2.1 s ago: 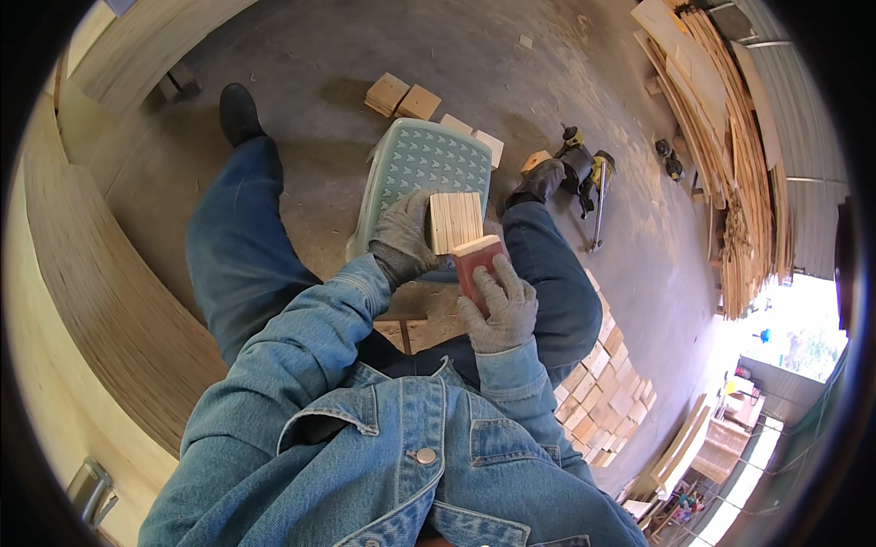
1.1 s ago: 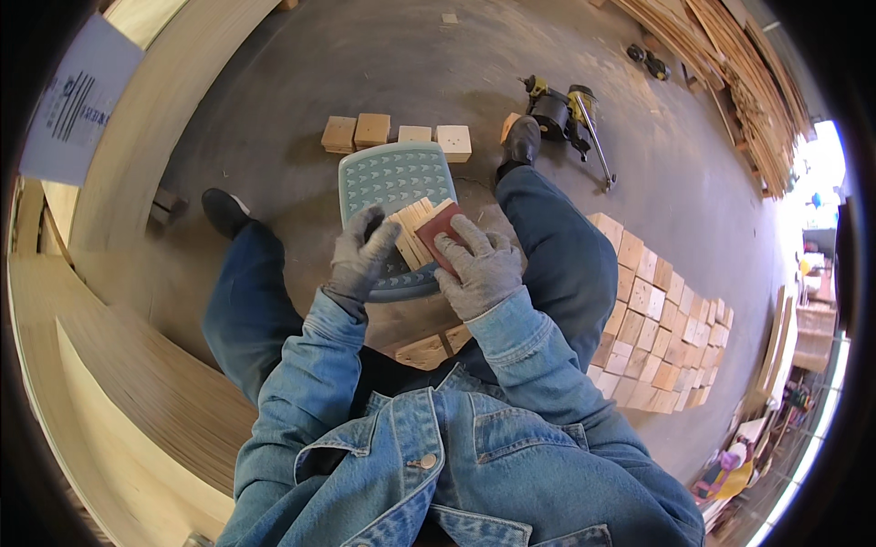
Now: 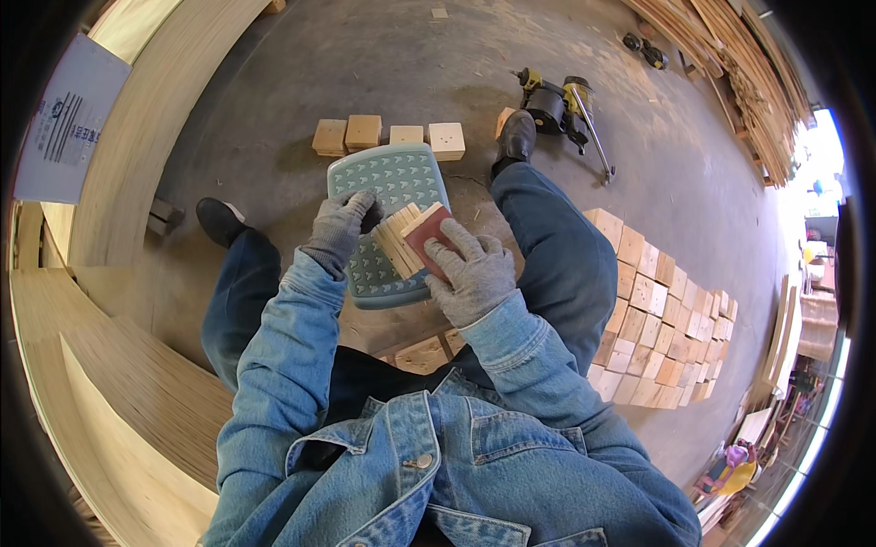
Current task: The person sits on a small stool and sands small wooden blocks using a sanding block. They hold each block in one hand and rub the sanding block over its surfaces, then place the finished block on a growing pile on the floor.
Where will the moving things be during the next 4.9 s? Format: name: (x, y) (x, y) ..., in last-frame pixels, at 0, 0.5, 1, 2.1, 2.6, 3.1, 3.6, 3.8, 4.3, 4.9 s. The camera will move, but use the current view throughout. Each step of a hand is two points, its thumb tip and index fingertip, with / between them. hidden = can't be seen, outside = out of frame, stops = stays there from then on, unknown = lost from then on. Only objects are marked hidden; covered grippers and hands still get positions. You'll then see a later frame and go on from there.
red sanding block: (433, 241) (435, 240) (438, 240) (456, 229) (455, 229) (460, 239) (460, 252) (435, 278) (420, 207) (408, 213)
left hand: (370, 191)/(377, 203) (283, 199)/(290, 212) (287, 219)/(274, 212) (403, 258)/(379, 231) (393, 266)/(374, 233) (405, 277)/(363, 225) (416, 271)/(384, 212) (421, 265)/(387, 217) (421, 256)/(387, 214) (429, 259)/(389, 213)
right hand: (437, 283)/(433, 246) (439, 280)/(435, 243) (437, 276)/(437, 238) (454, 245)/(461, 213) (448, 248)/(457, 213) (455, 260)/(465, 226) (457, 288)/(463, 251) (443, 314)/(433, 282) (418, 242)/(417, 203) (406, 248)/(408, 210)

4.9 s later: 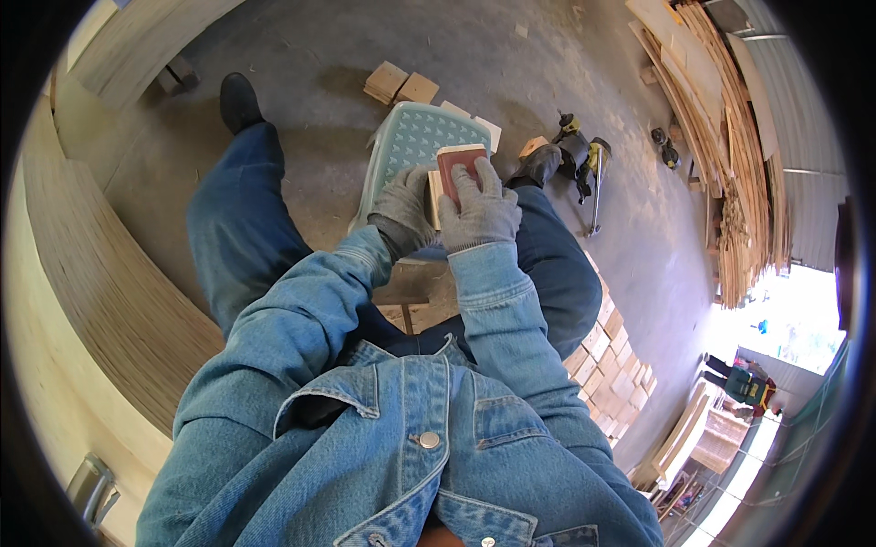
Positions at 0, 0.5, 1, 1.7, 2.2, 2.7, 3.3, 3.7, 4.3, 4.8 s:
red sanding block: (464, 176) (481, 231) (485, 232) (458, 193) (461, 196) (457, 196) (466, 177) (468, 249) (474, 249) (491, 151)
layered wooden block: (437, 200) (456, 198) (458, 199) (438, 208) (440, 210) (437, 210) (443, 204) (459, 205) stops
right hand: (448, 206)/(464, 174) (457, 257)/(472, 225) (463, 260)/(479, 227) (446, 231)/(457, 198) (451, 232)/(460, 198) (445, 232)/(457, 201) (454, 212)/(466, 180) (454, 283)/(463, 252) (460, 281)/(472, 247) (483, 176)/(496, 148)

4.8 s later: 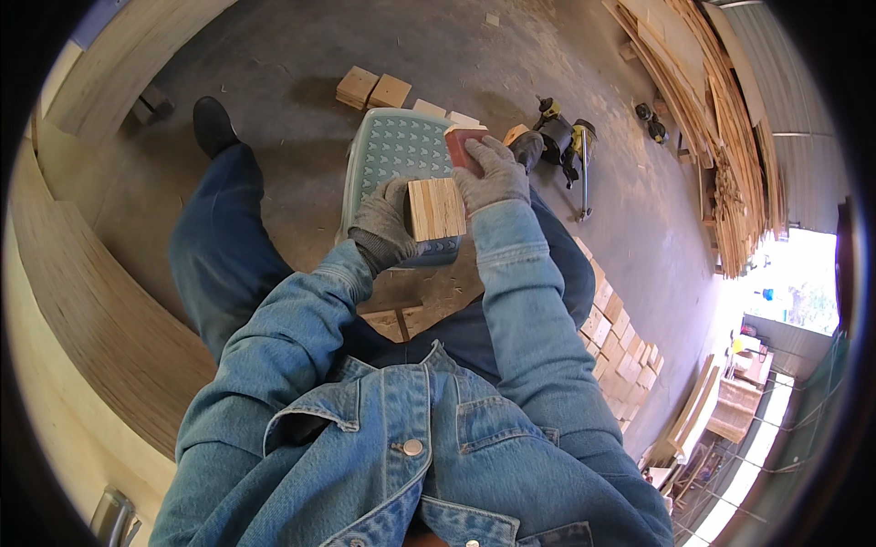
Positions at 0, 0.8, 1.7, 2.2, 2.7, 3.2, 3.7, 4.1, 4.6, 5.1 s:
red sanding block: (465, 149) (477, 229) (457, 227) (411, 196) (415, 209) (420, 214) (425, 219) stops
layered wooden block: (437, 208) (438, 210) (420, 220) (369, 188) (356, 189) (436, 212) (600, 219) (571, 345) (494, 372) (485, 363)
left hand: (428, 236)/(414, 182) (420, 237)/(419, 176) (419, 256)/(401, 193) (359, 206)/(346, 173) (318, 199)/(347, 179) (375, 202)/(404, 193) (475, 207)/(486, 196) (327, 194)/(356, 195) (341, 200)/(353, 196) (353, 211)/(358, 204)
right hand: (459, 176)/(470, 146) (465, 251)/(487, 222) (451, 254)/(469, 224) (414, 239)/(429, 203) (399, 264)/(447, 188) (414, 267)/(481, 197) (578, 245)/(607, 224) (575, 357)/(577, 346) (489, 385)/(496, 377) (477, 369)/(483, 366)

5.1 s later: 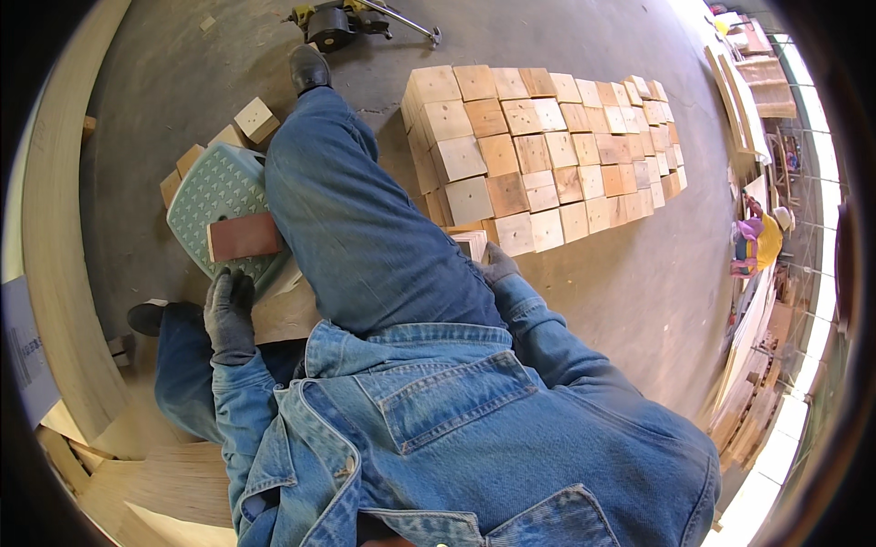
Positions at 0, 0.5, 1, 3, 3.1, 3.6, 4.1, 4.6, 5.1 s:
left hand: (222, 282)/(225, 269) (227, 279)/(230, 266) (232, 278)/(236, 265) (241, 274)/(245, 260) (242, 274)/(244, 260) (246, 269)/(243, 257) (234, 271)/(230, 260) (225, 283)/(220, 270) (227, 283)/(222, 274)
right hand: (462, 260)/(475, 247) (468, 251)/(486, 243) (460, 251)/(457, 229) (442, 260)/(441, 241) (444, 254)/(443, 234) (469, 230)/(474, 213) (500, 184)/(505, 156) (296, 157)/(289, 120) (259, 262)/(246, 241)

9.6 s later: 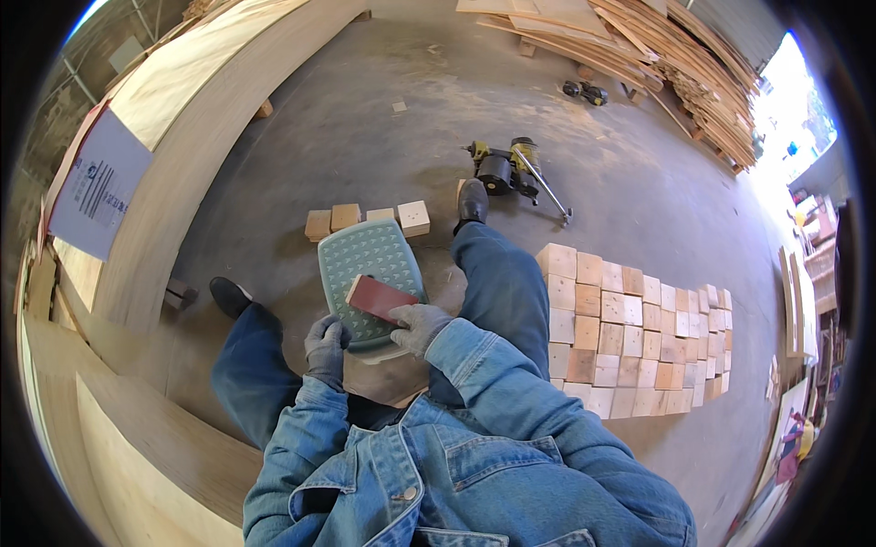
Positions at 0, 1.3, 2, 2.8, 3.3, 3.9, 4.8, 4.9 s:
layered wooden block: (413, 217) (413, 217) (413, 217) (412, 220) (425, 238) (453, 221) (364, 332) (366, 332)
left hand: (338, 323)/(338, 316) (340, 319)/(336, 309) (324, 313)/(322, 303) (325, 313)/(326, 309) (332, 310)/(332, 305) (328, 309)/(328, 300) (359, 351)/(347, 315) (361, 352)/(348, 314)
right hand: (395, 337)/(394, 313) (411, 327)/(412, 303) (432, 232)/(442, 188) (426, 236)/(420, 206) (425, 253)/(441, 223) (447, 233)/(485, 208) (378, 356)/(382, 311) (381, 356)/(384, 310)

